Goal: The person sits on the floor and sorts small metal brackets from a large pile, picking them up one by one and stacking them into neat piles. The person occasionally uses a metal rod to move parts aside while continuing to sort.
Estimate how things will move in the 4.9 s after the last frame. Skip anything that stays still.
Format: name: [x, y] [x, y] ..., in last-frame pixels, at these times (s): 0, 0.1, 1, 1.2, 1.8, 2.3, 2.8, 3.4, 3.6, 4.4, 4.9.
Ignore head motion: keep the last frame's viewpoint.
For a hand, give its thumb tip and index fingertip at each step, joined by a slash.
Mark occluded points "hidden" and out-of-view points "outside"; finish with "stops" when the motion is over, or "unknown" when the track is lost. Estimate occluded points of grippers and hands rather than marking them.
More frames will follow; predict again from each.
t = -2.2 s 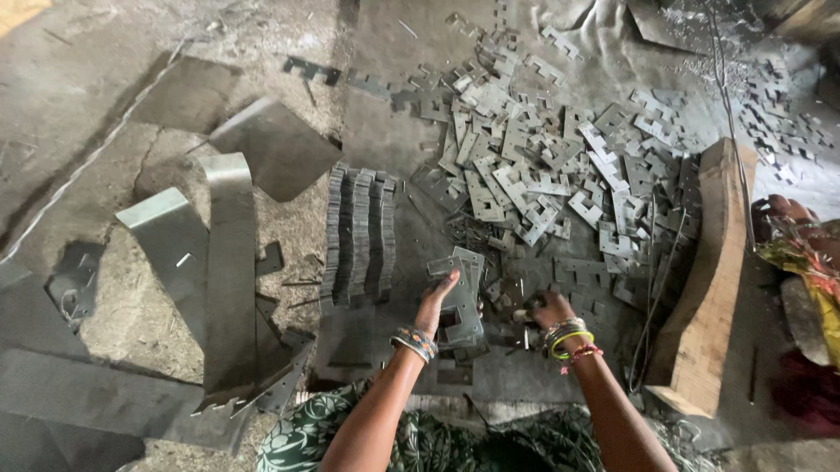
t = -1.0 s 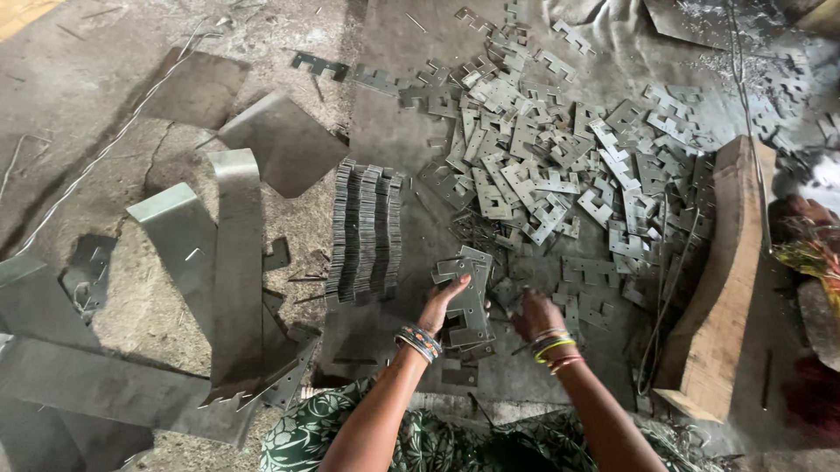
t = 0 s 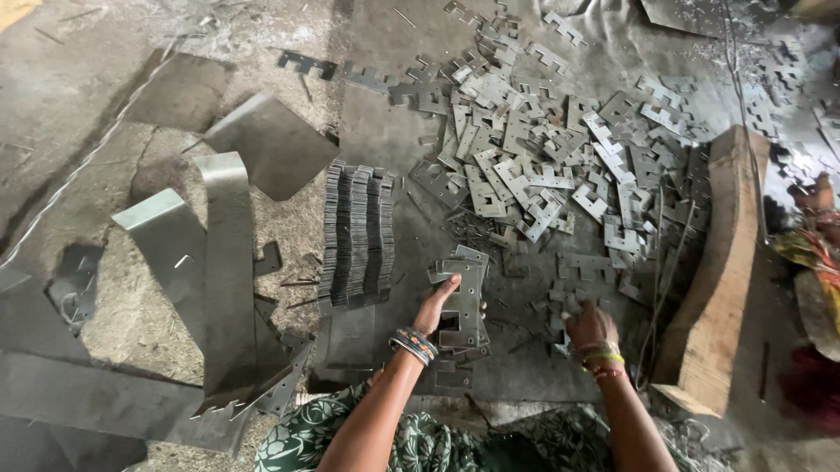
stack of E-shaped metal plates: [463, 302] [463, 300] [459, 297] [460, 297] [462, 297] [449, 290] [454, 289] stops
left hand: [455, 276]/[463, 274] [455, 275]/[463, 273] [449, 274]/[453, 267] [450, 278]/[457, 275] [459, 283]/[475, 289] [439, 276]/[452, 270] [441, 276]/[451, 270] [448, 267]/[464, 265] [454, 265]/[465, 267] [452, 265]/[464, 265] [455, 270]/[469, 270]
right hand: [565, 321]/[579, 302] [557, 322]/[577, 312] [573, 312]/[577, 291] [575, 285]/[581, 274] [540, 327]/[564, 314] [553, 364]/[540, 365] [494, 248]/[488, 235] [509, 365]/[497, 362] [515, 369]/[509, 363] [537, 355]/[534, 340] [542, 312]/[543, 293]

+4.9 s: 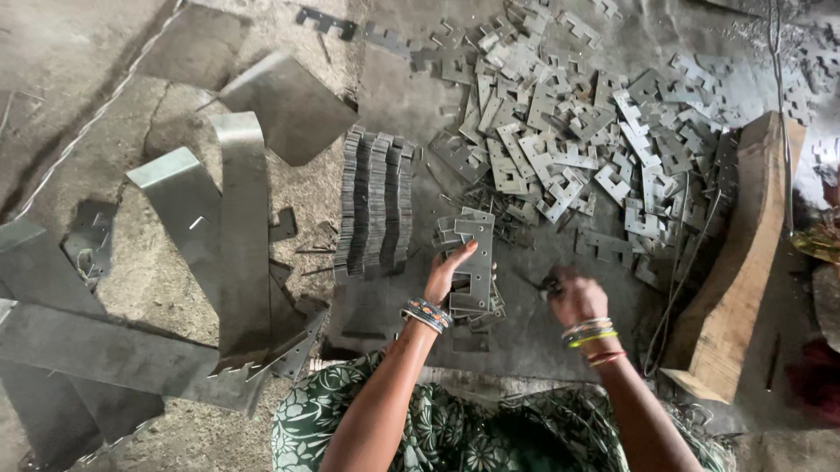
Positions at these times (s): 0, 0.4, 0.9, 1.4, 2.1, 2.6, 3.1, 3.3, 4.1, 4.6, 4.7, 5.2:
stack of E-shaped metal plates: [472, 265] [479, 274] [489, 274] [489, 283] [475, 335] [491, 332] [502, 315] [503, 315] [368, 298] [374, 289] [375, 289] [370, 280]
left hand: [470, 248]/[482, 248] [470, 247]/[478, 251] [478, 260]/[488, 256] [493, 301]/[490, 279] [485, 328]/[459, 286] [462, 261]/[481, 260] [471, 257]/[474, 244] [481, 328]/[484, 260] [332, 312]/[356, 255] [348, 299]/[330, 234] [352, 302]/[337, 237] [344, 304]/[338, 244]
right hand: [552, 294]/[554, 275] [522, 271]/[528, 242] [521, 287]/[528, 261] [510, 310]/[540, 270] [487, 338]/[486, 304] [498, 321]/[509, 282] [486, 326]/[525, 275] [493, 322]/[508, 276] [378, 313]/[376, 268] [396, 300]/[421, 246] [389, 305]/[435, 246] [375, 299]/[414, 242]

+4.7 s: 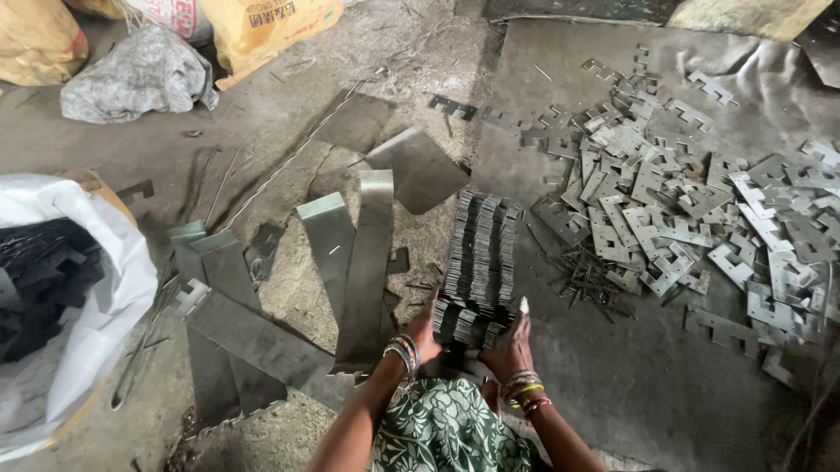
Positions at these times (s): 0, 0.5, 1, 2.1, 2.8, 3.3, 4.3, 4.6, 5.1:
stack of E-shaped metal plates: [467, 326] [462, 319] [462, 308] stops
stack of E-shaped metal plates: hidden hidden hidden [546, 353] [521, 335] [520, 331] [541, 332] [534, 327] [516, 319]
bent V-shaped metal rod: [813, 377] [813, 377] [813, 377] [813, 377] outside outside [717, 374] [760, 402] [641, 372]
left hand: [438, 342]/[435, 278] [429, 343]/[433, 285] [506, 284]/[473, 231] [540, 302]/[555, 325] [541, 320]/[540, 322] [543, 322]/[537, 317] [564, 315]/[562, 317] [556, 307]/[555, 309] [526, 286]/[524, 282]
right hand: [472, 352]/[524, 302] [460, 343]/[504, 294] [548, 354]/[578, 318] [667, 362]/[694, 338] [784, 340]/[816, 360] [823, 326]/[830, 339] [627, 369]/[653, 369] [651, 398]/[680, 406] [527, 367]/[535, 365]

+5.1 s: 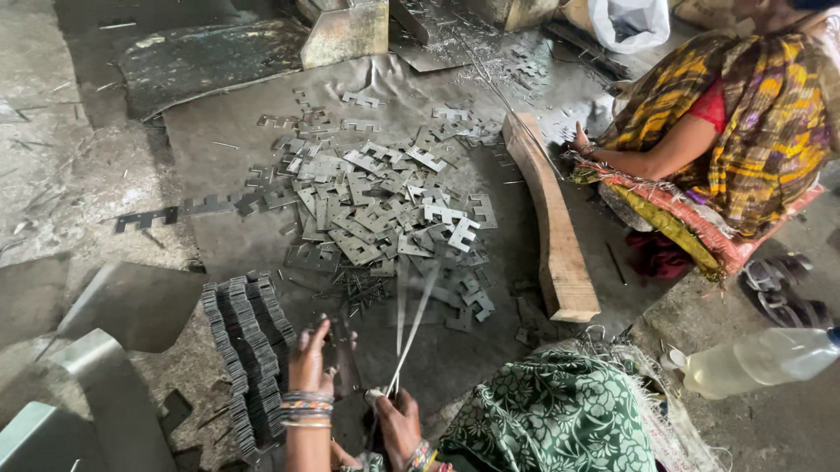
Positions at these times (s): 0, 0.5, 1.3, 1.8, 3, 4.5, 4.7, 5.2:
stack of E-shaped metal plates: [343, 357] [334, 351] [339, 358] [345, 359] [403, 370] [408, 364] [409, 361] [407, 352]
bent V-shaped metal rod: [407, 338] [504, 238] [462, 214] stops
left hand: [330, 325]/[329, 322] [326, 330]/[320, 322] [334, 336]/[331, 329] [340, 334]/[338, 330] [409, 357]/[403, 346] [408, 339]/[396, 338] [390, 325]/[398, 327] [403, 335]/[390, 322]
right hand: [380, 386]/[387, 378] [496, 248]/[500, 246] [491, 284]/[528, 273] [492, 286]/[515, 284] [462, 329]/[447, 300] [474, 307]/[477, 291] [466, 325]/[469, 298] [458, 350]/[456, 326]

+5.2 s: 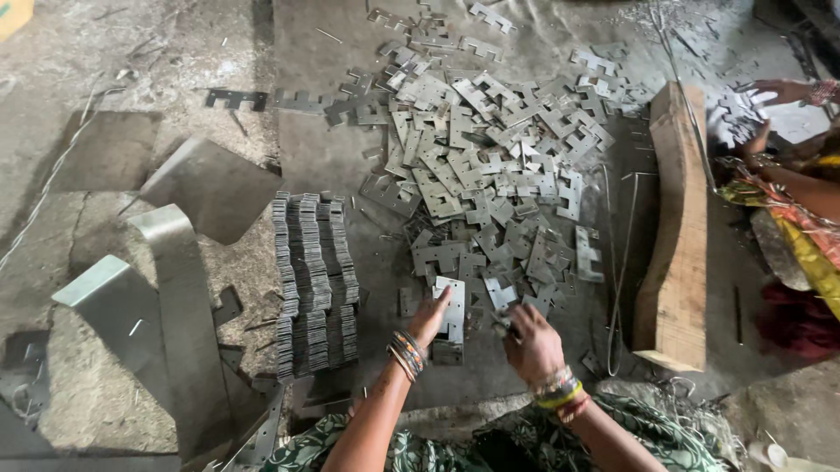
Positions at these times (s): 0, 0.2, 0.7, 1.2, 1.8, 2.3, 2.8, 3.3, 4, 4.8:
stack of E-shaped metal plates: [449, 316] [454, 318] [443, 311] [445, 318] [452, 319] [448, 325] [445, 318] [442, 320] [441, 323] [427, 302]
left hand: [450, 298]/[441, 281] [431, 279]/[464, 290] [438, 277]/[454, 286] [444, 283]/[446, 286] [451, 294]/[447, 301] [458, 303]/[454, 299] [439, 288]/[447, 291] [431, 291]/[444, 292] [449, 298]/[447, 297] [434, 290]/[426, 283]
right hand: [504, 336]/[510, 311] [496, 322]/[510, 295] [505, 301]/[512, 287] [497, 303]/[507, 286] [524, 313]/[526, 295] [529, 259]/[543, 254] [535, 286]/[544, 275] [524, 300]/[528, 273] [579, 276]/[591, 268] [477, 290]/[448, 275]

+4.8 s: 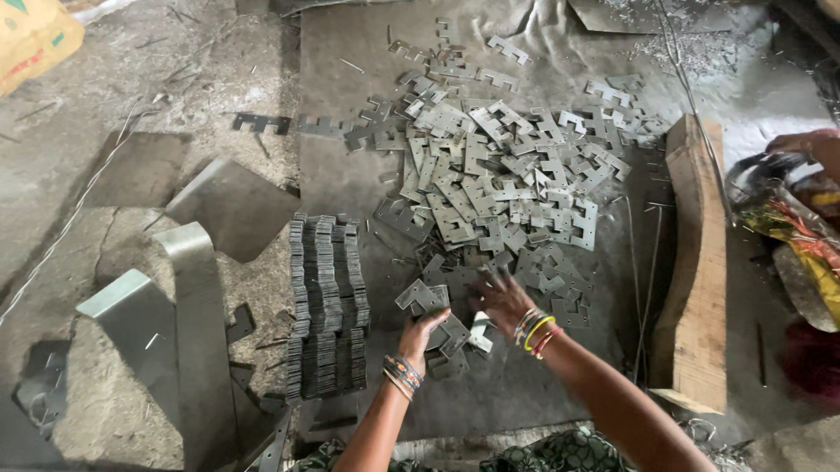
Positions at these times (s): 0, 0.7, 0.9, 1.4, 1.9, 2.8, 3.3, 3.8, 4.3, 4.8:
stack of E-shaped metal plates: [437, 325] [436, 327] [445, 331] [446, 337] [446, 340] [445, 334] [450, 329] [442, 320] [446, 326] [438, 324]
left hand: [444, 313]/[437, 306] [437, 303]/[438, 295] [419, 296]/[432, 291] [441, 305]/[453, 300] [442, 307]/[454, 302] [432, 298]/[437, 290] [426, 294]/[436, 285] [430, 292]/[443, 295] [436, 296]/[453, 295] [418, 288]/[438, 289]
right hand: [488, 316]/[458, 299] [466, 283]/[448, 261] [482, 288]/[472, 268] [515, 320]/[502, 298] [500, 331]/[485, 311] [517, 300]/[527, 278] [505, 305]/[507, 282] [475, 307]/[494, 297] [503, 315]/[488, 286] [499, 289]/[497, 266]

